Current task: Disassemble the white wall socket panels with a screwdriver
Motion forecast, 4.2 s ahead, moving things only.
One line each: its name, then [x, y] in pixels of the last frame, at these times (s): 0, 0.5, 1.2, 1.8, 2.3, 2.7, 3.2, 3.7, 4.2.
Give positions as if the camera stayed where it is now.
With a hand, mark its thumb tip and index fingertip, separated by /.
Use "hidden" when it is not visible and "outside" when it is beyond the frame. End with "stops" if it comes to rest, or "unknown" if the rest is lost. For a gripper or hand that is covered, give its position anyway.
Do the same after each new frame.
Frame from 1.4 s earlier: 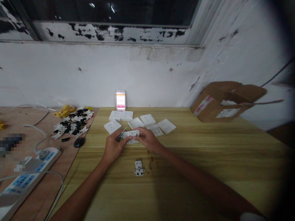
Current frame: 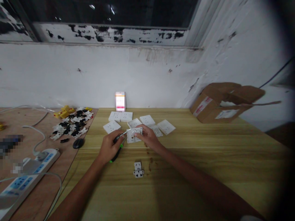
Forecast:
left hand: [124, 136]/[127, 134] [124, 137]/[124, 137] [124, 138]/[125, 137] [124, 138]/[125, 137] [124, 139]/[125, 138] [123, 139]/[124, 139] [124, 139]/[123, 140] stops

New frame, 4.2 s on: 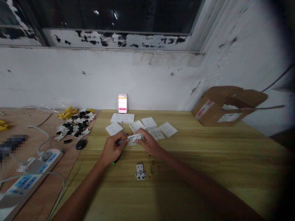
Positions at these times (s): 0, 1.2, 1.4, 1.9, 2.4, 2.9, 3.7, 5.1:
white wall socket panel: [135, 138] [134, 137] [135, 137] [134, 139] [134, 138] [134, 139] [133, 140] [133, 144]
left hand: [128, 140]/[125, 143] [127, 140]/[124, 143] [127, 140]/[125, 142] [126, 141]/[124, 143] [126, 141]/[125, 143] [126, 142]/[124, 144] [126, 143]/[123, 146] [126, 145]/[118, 148]
right hand: [136, 140]/[133, 136] [136, 139]/[134, 135] [136, 140]/[134, 135] [135, 141]/[133, 137] [135, 141]/[133, 136] [135, 142]/[133, 137] [135, 142]/[132, 137] [132, 149]/[130, 141]

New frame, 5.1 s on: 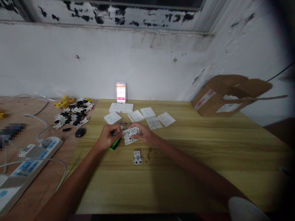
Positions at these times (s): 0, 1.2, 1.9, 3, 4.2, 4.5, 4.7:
white wall socket panel: [131, 133] [133, 128] [134, 127] [134, 126] [132, 131] stops
left hand: [125, 134]/[117, 136] [121, 130]/[117, 132] [119, 131]/[120, 130] [122, 131]/[124, 130] [125, 133]/[120, 135] [128, 132]/[121, 134] [129, 132]/[121, 133]
right hand: [131, 137]/[129, 130] [133, 130]/[131, 123] [135, 130]/[134, 124] [135, 129]/[135, 123] [133, 135]/[131, 127] stops

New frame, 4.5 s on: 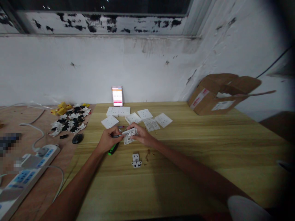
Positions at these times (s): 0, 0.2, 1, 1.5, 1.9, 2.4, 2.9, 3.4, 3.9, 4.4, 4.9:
right hand: [131, 137]/[128, 130] [131, 137]/[129, 129] [130, 135]/[128, 128] [132, 131]/[132, 124] [133, 132]/[131, 124] stops

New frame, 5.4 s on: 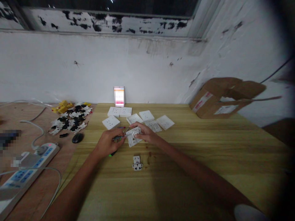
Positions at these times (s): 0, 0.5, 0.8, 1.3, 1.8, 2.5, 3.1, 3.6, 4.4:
small dark-handled screwdriver: [118, 138] [117, 139] [118, 139] [117, 140] [117, 139] [118, 138] [117, 136] [122, 132] [114, 131]
left hand: [125, 137]/[122, 140] [124, 137]/[122, 140] [125, 138]/[122, 141] [123, 140]/[118, 143] [125, 142]/[119, 143] [126, 141]/[120, 141] [124, 139]/[119, 140] [123, 134]/[124, 132] [128, 139]/[128, 133]
right hand: [135, 137]/[130, 127] [134, 137]/[130, 128] [134, 138]/[130, 127] [134, 142]/[128, 130] [133, 143]/[127, 132] [133, 143]/[128, 131] [133, 140]/[129, 129] [137, 133]/[134, 127] [136, 131]/[135, 127]

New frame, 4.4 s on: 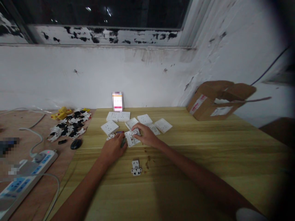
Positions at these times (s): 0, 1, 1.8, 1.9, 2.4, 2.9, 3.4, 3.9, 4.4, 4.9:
white wall socket panel: [132, 136] [128, 135] [129, 136] [129, 136] [127, 137] stops
left hand: [126, 143]/[126, 137] [125, 137]/[125, 137] [125, 137]/[125, 139] [125, 137]/[125, 140] [122, 135]/[121, 139] [124, 136]/[124, 139] [124, 136]/[124, 140] [127, 137]/[125, 139] [127, 138]/[126, 139] [127, 141]/[126, 134]
right hand: [134, 135]/[132, 131] [130, 139]/[128, 133] [130, 139]/[129, 134] [130, 139]/[129, 134] [133, 136]/[131, 133] [132, 137]/[129, 134] [132, 137]/[129, 135] [132, 137]/[130, 134] [132, 135]/[131, 134] [130, 138]/[132, 134]

